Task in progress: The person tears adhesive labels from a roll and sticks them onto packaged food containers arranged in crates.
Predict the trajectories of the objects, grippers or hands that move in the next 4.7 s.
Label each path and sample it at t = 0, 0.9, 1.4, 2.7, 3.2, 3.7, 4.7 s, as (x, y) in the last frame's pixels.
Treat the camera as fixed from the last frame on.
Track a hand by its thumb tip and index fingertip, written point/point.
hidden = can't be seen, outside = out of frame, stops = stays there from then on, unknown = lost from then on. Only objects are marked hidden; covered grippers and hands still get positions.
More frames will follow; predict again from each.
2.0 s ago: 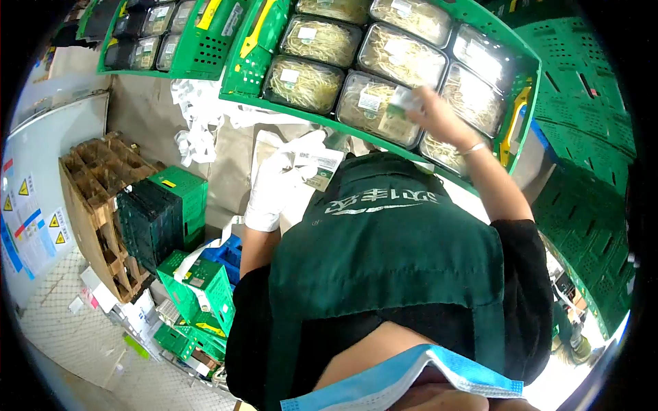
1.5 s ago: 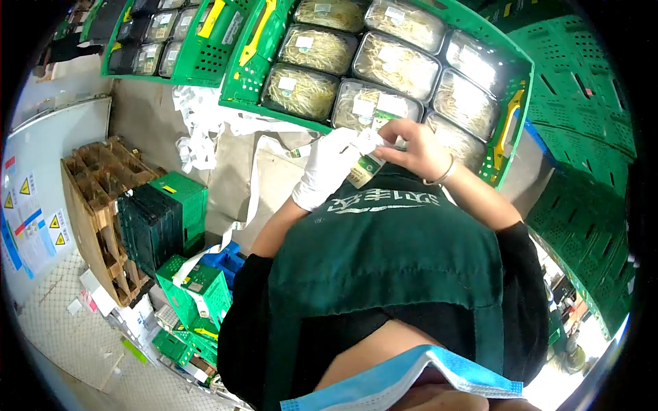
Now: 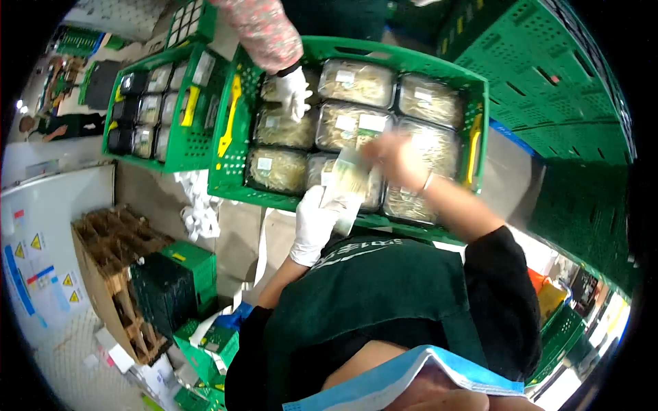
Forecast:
long white backing strip of labels: (341, 195) (364, 206) (356, 199) (346, 235) (319, 225) (276, 238) (235, 254)
green and white adhesive label: (351, 173) (376, 86) hidden hidden hidden hidden hidden
green and white adhesive label: hidden (372, 202) (438, 102) (439, 109) (439, 109) (439, 109) hidden
green and white adhesive label: hidden hidden (361, 189) (440, 148) (440, 148) (440, 148) hidden
green and white adhesive label: hidden hidden hidden (348, 240) (424, 199) (361, 204) hidden
green and white adhesive label: hidden hidden hidden hidden (324, 218) (288, 237) (279, 174)
left hand: (333, 201)/(330, 198) (362, 189)/(360, 190) (344, 203)/(344, 189) (352, 226)/(351, 221) (309, 233)/(312, 217) (278, 238)/(277, 235) (232, 265)/(235, 257)
right hand: (370, 152)/(370, 144) (390, 175)/(390, 166) (434, 113)/(436, 92) (363, 232)/(365, 224) (433, 192)/(437, 175) (281, 218)/(280, 212) (280, 163)/(280, 155)

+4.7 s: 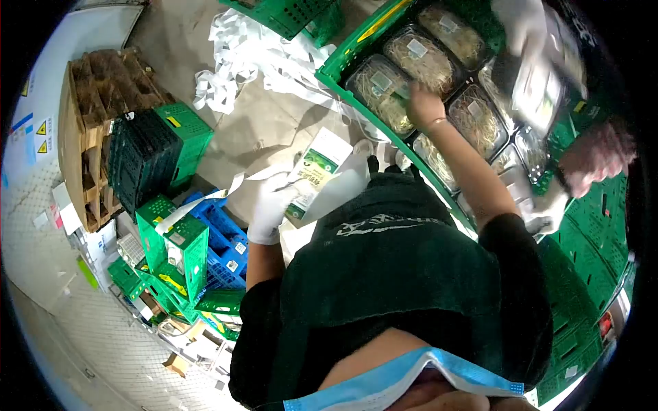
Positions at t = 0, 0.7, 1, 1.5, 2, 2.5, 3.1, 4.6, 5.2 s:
long white backing strip of labels: (314, 175) (385, 177) (362, 155) (416, 159) (404, 136) (471, 175) (465, 174) (444, 202) (416, 173)
green and white adhesive label: (320, 162) (393, 178) (433, 67) stops
green and white adhesive label: hidden hidden (370, 141) (426, 156) (467, 43) (476, 48) stops
green and white adhesive label: hidden hidden hidden hidden (407, 124) (463, 172) (519, 108) stops
green and white adhesive label: hidden hidden hidden hidden hidden hidden (431, 154) (489, 131) (489, 131)
green and white adhesive label: hidden hidden hidden hidden hidden hidden hidden (441, 194) (453, 164)
left hand: (304, 188)/(310, 177) (382, 166)/(374, 173) (355, 160)/(356, 147) (420, 156)/(418, 148) (389, 151)/(389, 144) (468, 163)/(463, 158) (459, 177)/(457, 164) (436, 194)/(437, 177) (404, 185)/(404, 181)
right hand: (409, 97)/(413, 89) (409, 165)/(411, 154) (435, 69)/(447, 56) (443, 156)/(444, 147) (471, 43)/(483, 35) (490, 168)/(489, 160) (521, 137)/(517, 123) (476, 198)/(477, 181) (462, 165)/(469, 156)

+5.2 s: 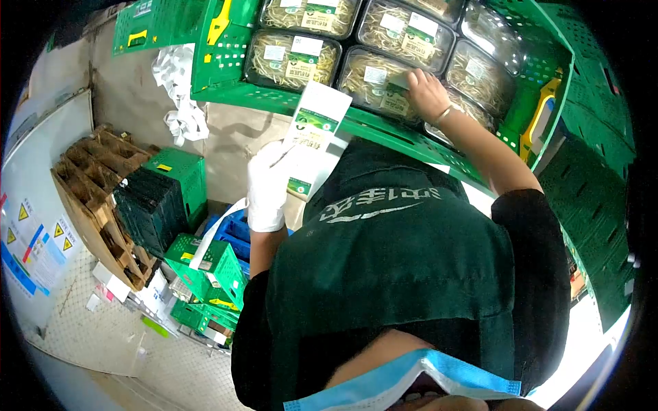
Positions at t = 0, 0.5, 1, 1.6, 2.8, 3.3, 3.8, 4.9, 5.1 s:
long white backing strip of labels: (311, 134) (381, 160) (362, 142) (410, 165) (418, 133) (224, 158) (116, 212) (59, 127) (56, 125)
green and white adhesive label: (317, 120) (394, 160) (472, 131) (485, 134) (485, 134) hidden hidden hidden hidden
green and white adhesive label: hidden hidden (373, 125) (414, 154) (493, 86) hidden hidden hidden hidden
green and white adhesive label: hidden hidden hidden hidden (423, 119) (251, 129) (139, 185) (78, 71) (78, 71)
left hand: (300, 154)/(303, 149) (382, 151)/(381, 131) (339, 151)/(340, 141) (405, 159)/(404, 146) (396, 144)/(391, 135) (216, 176)/(214, 161) (111, 203)/(111, 197) (57, 120)/(56, 113) (56, 116)/(58, 114)
right hand: (404, 89)/(408, 76) (406, 151)/(404, 138) (481, 122)/(481, 109) (435, 158)/(437, 148) (528, 53)/(526, 42) (374, 16)/outside (108, 205)/(105, 199) (55, 113)/(56, 104) (50, 115)/(52, 108)

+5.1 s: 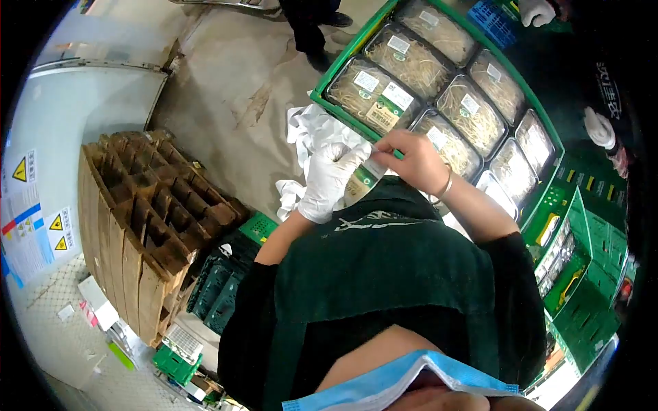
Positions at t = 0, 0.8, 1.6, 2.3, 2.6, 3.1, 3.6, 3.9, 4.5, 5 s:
long white backing strip of labels: (358, 177) (407, 134) (468, 158) (459, 189) (433, 190) (425, 216) (397, 215) (441, 250) (480, 251) (488, 242)
green and white adhesive label: (365, 175) (422, 66) (422, 66) hidden hidden hidden hidden hidden hidden hidden
green and white adhesive label: hidden (431, 108) (485, 42) hidden hidden hidden hidden hidden hidden hidden
green and white adhesive label: hidden hidden (461, 149) (511, 99) (511, 99) (511, 99) (511, 99) hidden hidden hidden
green and white adhesive label: hidden hidden hidden (461, 186) (494, 132) (489, 129) (489, 129) (489, 129) hidden hidden
green and white adhesive label: hidden hidden hidden hidden (437, 177) (424, 211) (455, 165) (460, 163) (460, 163) hidden
green and white adhesive label: hidden hidden hidden hidden hidden hidden (404, 204) (442, 243) (507, 224) (507, 224)
green and white adhesive label: hidden hidden hidden hidden hidden hidden hidden hidden (483, 244) (531, 196)
left hand: (363, 157)/(362, 155) (410, 117)/(408, 115) (475, 149)/(467, 144) (458, 182)/(463, 169) (429, 192)/(427, 189) (424, 211)/(423, 203) (388, 223)/(390, 217) (447, 244)/(447, 235) (472, 254)/(474, 242) (481, 249)/(480, 243)
right hand: (381, 154)/(384, 139) (436, 91)/(436, 84) (499, 130)/(501, 125) (480, 183)/(480, 174) (501, 133)/(505, 127) (445, 213)/(447, 203) (461, 175)/(481, 154) (459, 248)/(462, 240) (513, 248)/(520, 231) (536, 195)/(541, 185)

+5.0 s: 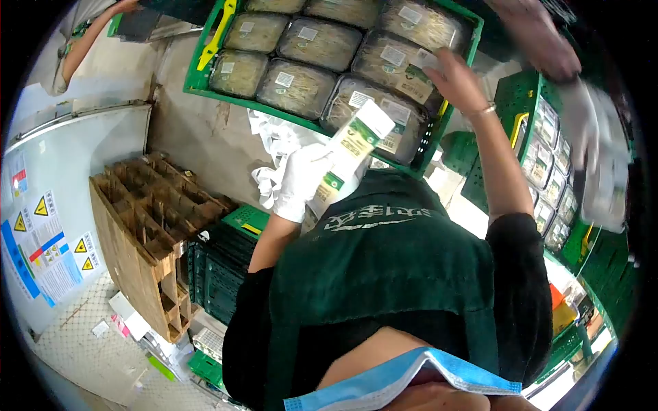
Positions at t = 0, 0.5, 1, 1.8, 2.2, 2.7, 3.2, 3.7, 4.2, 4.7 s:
long white backing strip of labels: (351, 149) (373, 134) (317, 117) (178, 153) (184, 118) (184, 103) (195, 35) (189, 122) (203, 74) (222, 61)
green and white adhesive label: (363, 130) (382, 130) (433, 26) hidden hidden hidden hidden hidden hidden hidden
green and white adhesive label: hidden hidden (324, 105) (229, 73) (242, 73) stops
green and white adhesive label: hidden hidden hidden hidden (189, 105) (211, 77) (233, 53) (253, 34) (251, 29) (251, 29)
green and white adhesive label: hidden hidden hidden hidden hidden hidden hidden (194, 115) (205, 68) outside
left hand: (338, 160)/(338, 153) (373, 122)/(372, 116) (300, 133)/(303, 122) (175, 153)/(176, 151) (182, 122)/(185, 113) (174, 99)/(178, 97) (168, 74)/(171, 73) (183, 116)/(186, 115) (203, 69)/(204, 65) (213, 71)/(218, 65)
right hand: (426, 71)/(430, 55) (394, 126)/(391, 112) (428, 30)/(440, 4) (227, 69)/(231, 58) (189, 97)/(195, 87) (239, 18)/(244, 13) (169, 14)/(182, 8) (257, 28)/(262, 17) (213, 63)/(213, 58) outside

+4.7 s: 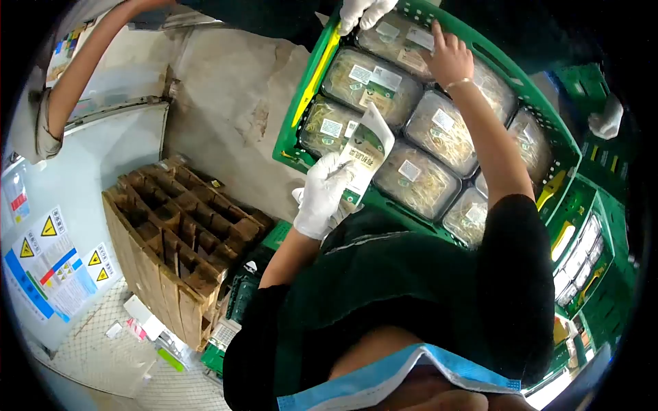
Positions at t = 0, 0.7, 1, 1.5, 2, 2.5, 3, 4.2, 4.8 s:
long white backing strip of labels: (364, 156) (446, 187) (436, 196) (420, 236) (393, 232) (386, 275) (394, 275) (460, 292) (493, 247)
green and white adhesive label: (369, 141) (497, 106) (490, 103) (491, 105) (491, 105) (491, 105) (491, 105) hidden hidden
green and white adhesive label: hidden (453, 171) (442, 176) (427, 228) (466, 154) (463, 171) (463, 171) hidden hidden
green and white adhesive label: hidden hidden hidden hidden (403, 225) (395, 274) (428, 226) hidden hidden
green and white adhesive label: hidden hidden hidden hidden hidden hidden (408, 265) (502, 262) hidden
green and white adhesive label: hidden hidden hidden hidden hidden hidden hidden (471, 291) (524, 211)
left hand: (353, 170)/(355, 158) (434, 185)/(434, 181) (423, 194)/(425, 192) (416, 231)/(411, 229) (386, 246)/(386, 240) (386, 272)/(382, 264) (382, 287)/(383, 277) (467, 284)/(462, 280) (489, 252)/(489, 243)
right hand: (419, 49)/(435, 28) (502, 105)/(506, 100) (487, 111)/(503, 90) (440, 237)/(440, 225) (467, 154)/(483, 135) (415, 257)/(419, 252) (439, 245)/(447, 216) (490, 274)/(492, 267) (527, 239)/(532, 208)

